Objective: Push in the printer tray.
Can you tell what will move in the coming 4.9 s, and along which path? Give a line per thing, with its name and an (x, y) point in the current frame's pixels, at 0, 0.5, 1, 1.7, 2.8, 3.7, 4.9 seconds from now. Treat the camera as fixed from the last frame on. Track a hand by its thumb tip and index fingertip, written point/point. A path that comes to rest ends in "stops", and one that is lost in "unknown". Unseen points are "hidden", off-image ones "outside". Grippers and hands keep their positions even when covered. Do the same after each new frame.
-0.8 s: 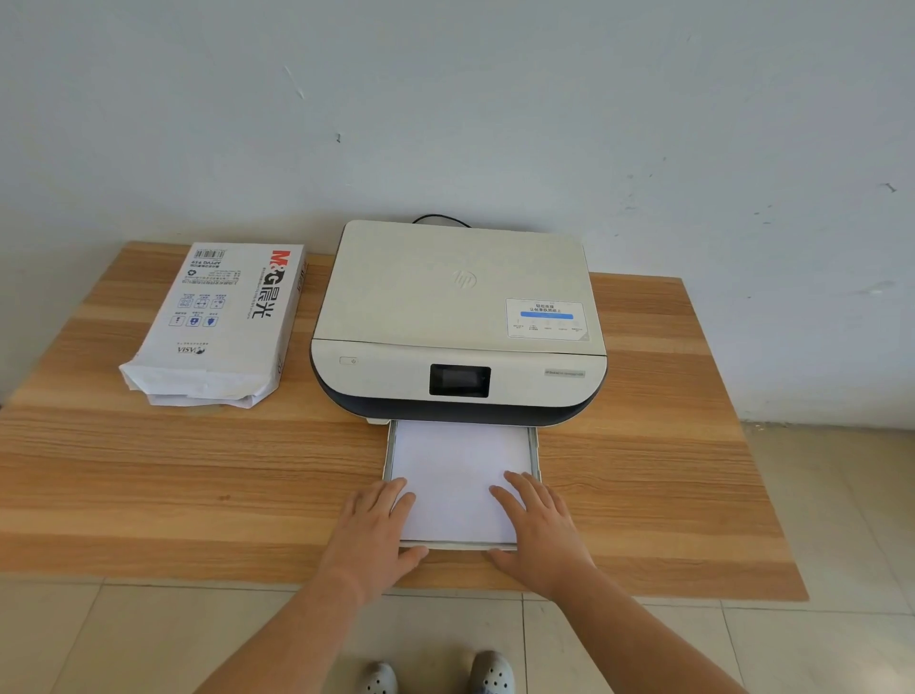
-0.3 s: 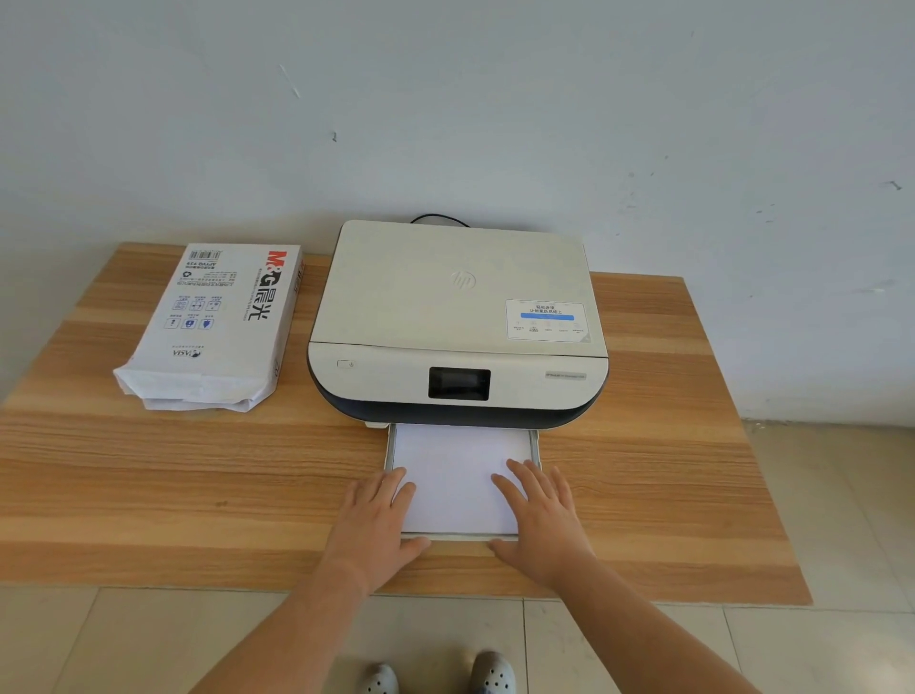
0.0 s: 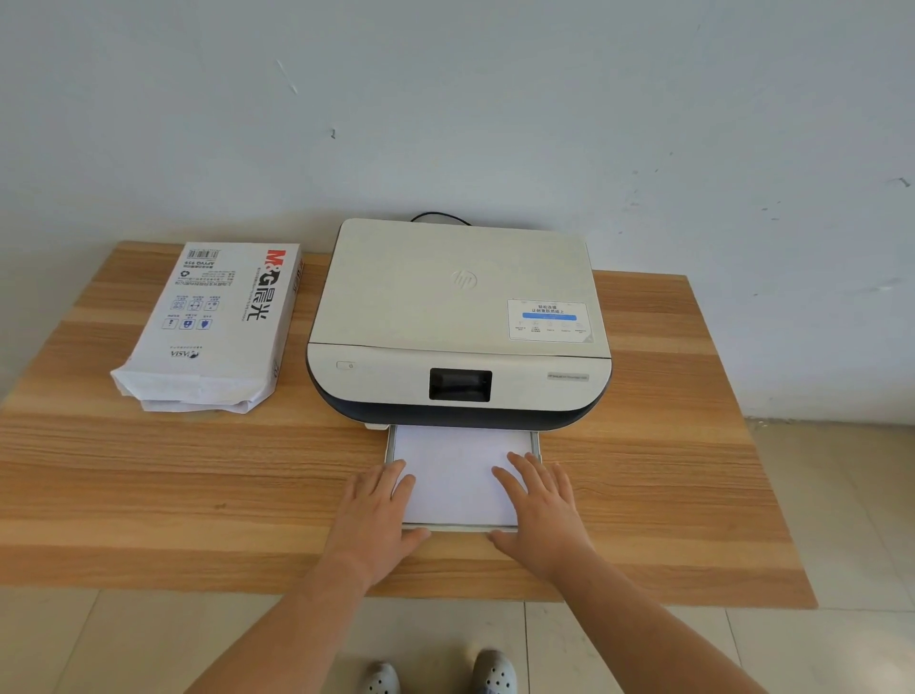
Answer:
printer tray with white paper: (462, 478) (462, 468) (463, 463) (461, 457) (460, 442) (460, 440) (461, 429)
left hand: (431, 524)/(413, 472) (432, 503)/(415, 455) (434, 494)/(422, 442) (430, 485)/(417, 423) (430, 460)/(414, 403) (423, 455)/(416, 404) (418, 431)/(415, 401)
right hand: (489, 523)/(495, 459) (489, 502)/(494, 444) (489, 495)/(492, 439) (491, 488)/(496, 417) (490, 463)/(502, 400) (491, 458)/(503, 401) (509, 440)/(505, 399)

